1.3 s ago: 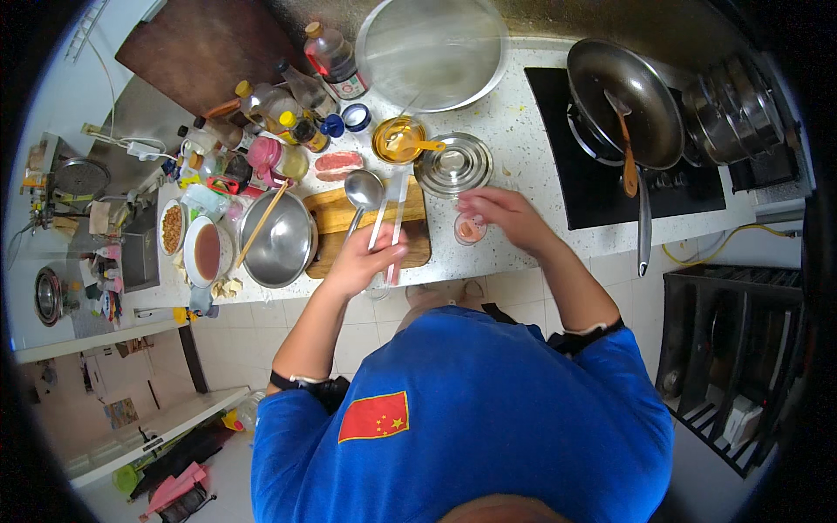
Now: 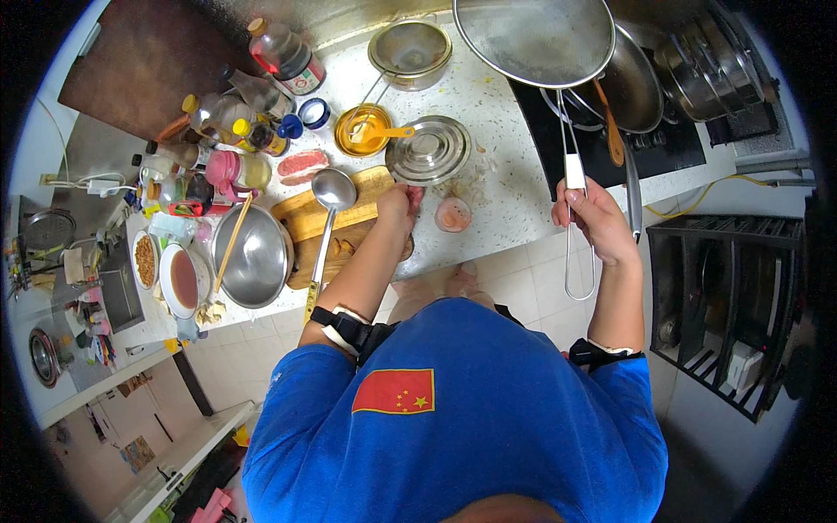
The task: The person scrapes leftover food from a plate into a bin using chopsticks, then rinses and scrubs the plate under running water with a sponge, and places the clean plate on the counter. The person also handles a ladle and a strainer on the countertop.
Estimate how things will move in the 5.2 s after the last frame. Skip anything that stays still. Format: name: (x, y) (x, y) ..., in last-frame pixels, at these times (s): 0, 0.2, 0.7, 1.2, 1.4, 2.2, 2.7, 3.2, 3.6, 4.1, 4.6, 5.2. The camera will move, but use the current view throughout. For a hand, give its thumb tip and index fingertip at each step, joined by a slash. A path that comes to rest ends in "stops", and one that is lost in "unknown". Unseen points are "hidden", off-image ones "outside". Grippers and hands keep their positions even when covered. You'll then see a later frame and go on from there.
large mesh strainer with long handle: (536, 42) (544, 44) (525, 37) (366, 10) (384, 12) (410, 24) (408, 38) (405, 15) outside (616, 28) outside (257, 77)
dark wok with grey handle: (620, 81) (620, 81) (620, 81) (620, 81) (620, 81) (620, 81) (638, 72) (638, 72) (647, 76) (643, 77) (647, 67) (496, 7)
spatula with wooden handle: (609, 120) (609, 120) (609, 120) (609, 120) (609, 120) (609, 120) (609, 120) (609, 120) (609, 120) (610, 106) (586, 108) (363, 184)
left hand: (406, 184)/(410, 182) (412, 189)/(415, 185) (413, 180)/(415, 183) (376, 209)/(394, 214) (374, 187)/(376, 186) (420, 135)/(414, 139) (415, 148)/(409, 152) (413, 150)/(404, 152) (529, 160)/(526, 145) (598, 148)/(578, 141) (534, 173)/(515, 156) (362, 278)/(336, 274)
right hand: (568, 192)/(560, 197) (576, 196)/(568, 201) (556, 189)/(546, 199) (354, 178)/(354, 173) (380, 159)/(379, 152) (658, 192)/(655, 183) (621, 152)/(597, 152) (616, 144)/(596, 147) (610, 146)/(606, 152) (600, 149)/(601, 151) (599, 162)/(602, 161) (513, 138)/(519, 136)

